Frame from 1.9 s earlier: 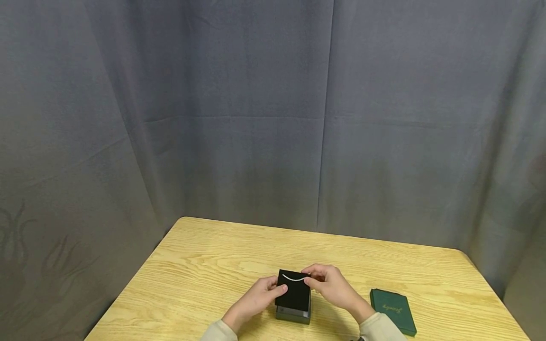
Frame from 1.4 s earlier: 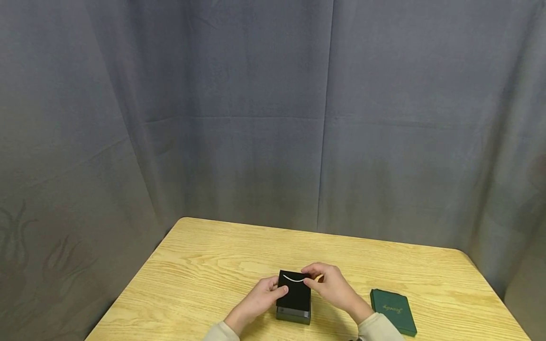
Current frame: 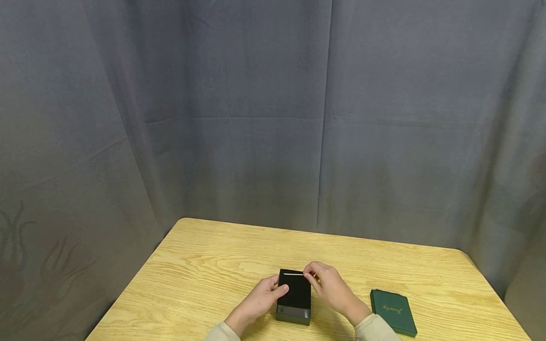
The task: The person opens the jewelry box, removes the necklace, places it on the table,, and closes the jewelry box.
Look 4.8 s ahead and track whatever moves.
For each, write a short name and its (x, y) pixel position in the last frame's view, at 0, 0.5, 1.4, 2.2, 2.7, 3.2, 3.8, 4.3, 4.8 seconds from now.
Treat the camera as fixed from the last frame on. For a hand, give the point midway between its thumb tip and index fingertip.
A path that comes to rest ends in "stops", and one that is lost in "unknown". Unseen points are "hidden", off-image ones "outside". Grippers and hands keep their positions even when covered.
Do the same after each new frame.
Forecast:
thin silver chain necklace: (299, 275) (300, 274) (307, 266) (314, 263) (319, 262) (324, 262) (327, 261) stops
right hand: (304, 269) (307, 267) (312, 262) (320, 255) (327, 252) (335, 249) (341, 246) (346, 244) (351, 243)

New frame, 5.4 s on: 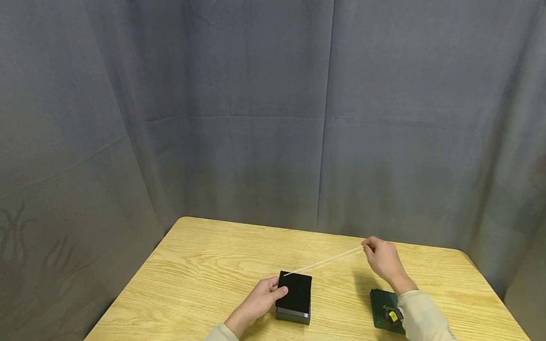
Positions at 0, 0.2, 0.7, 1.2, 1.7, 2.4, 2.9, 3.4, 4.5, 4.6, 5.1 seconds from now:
black velvet insert pad: (293, 292) (294, 293) (295, 296) (296, 298) (297, 301) (297, 303) (292, 298) (291, 297) (289, 290) stops
thin silver chain necklace: (328, 260) (328, 261) (330, 260) (331, 260) (333, 261) (334, 264) (386, 257) (385, 251) (374, 260) (374, 261) (369, 263)
right hand: (358, 241) (360, 240) (362, 237) (364, 237) (365, 239) (365, 242) (380, 243) (371, 254) (347, 268) (346, 269) (340, 272)

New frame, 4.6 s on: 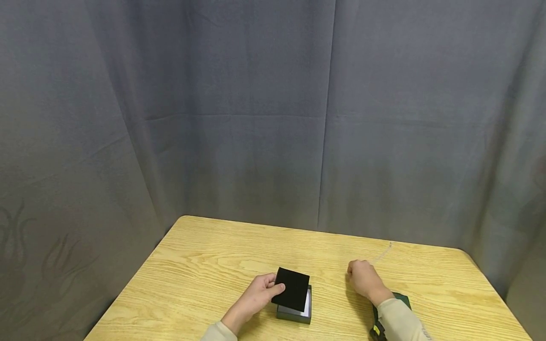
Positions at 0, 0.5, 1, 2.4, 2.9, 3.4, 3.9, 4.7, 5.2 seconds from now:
left hand: (287, 276) (288, 277) (288, 278) (289, 278) (282, 276) (287, 287) stops
right hand: (346, 268) (340, 271) (335, 271) (300, 274) (304, 272) (305, 273) (302, 275) (300, 281) (299, 281)

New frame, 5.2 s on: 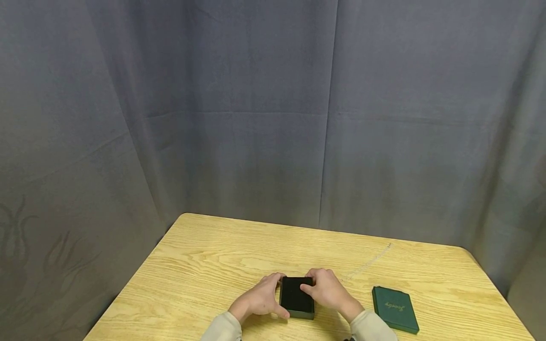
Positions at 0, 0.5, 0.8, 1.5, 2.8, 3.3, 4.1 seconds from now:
right hand: (301, 279) (300, 279) (300, 280) (301, 280) (298, 285) (296, 290) (295, 294)

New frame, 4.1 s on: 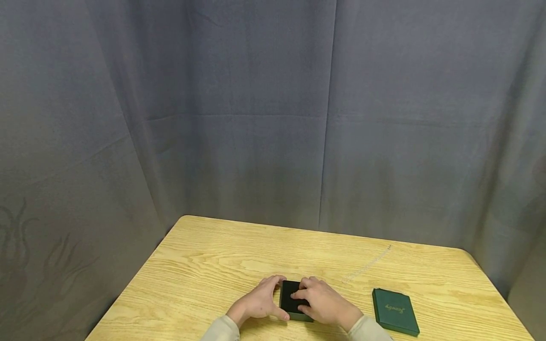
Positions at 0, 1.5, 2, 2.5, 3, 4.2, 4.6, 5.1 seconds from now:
green jewelry box lid with gold lettering: (396, 311) (396, 311) (396, 311) (396, 311) (396, 311) (394, 310) (392, 308) (380, 304)
right hand: (295, 296) (329, 277) (348, 277) (366, 281) (379, 294) (392, 305) (390, 303) (379, 297)

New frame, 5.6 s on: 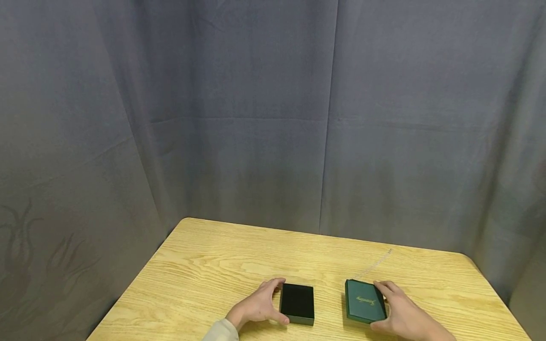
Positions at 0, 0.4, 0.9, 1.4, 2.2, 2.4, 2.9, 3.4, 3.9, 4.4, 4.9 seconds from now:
green jewelry box lid with gold lettering: (365, 301) (353, 298) (340, 295) (322, 293) (306, 296) (304, 298) (299, 298) stops
right hand: (365, 295) (353, 290) (340, 286) (324, 285) (311, 287) (308, 289) (304, 289) stops

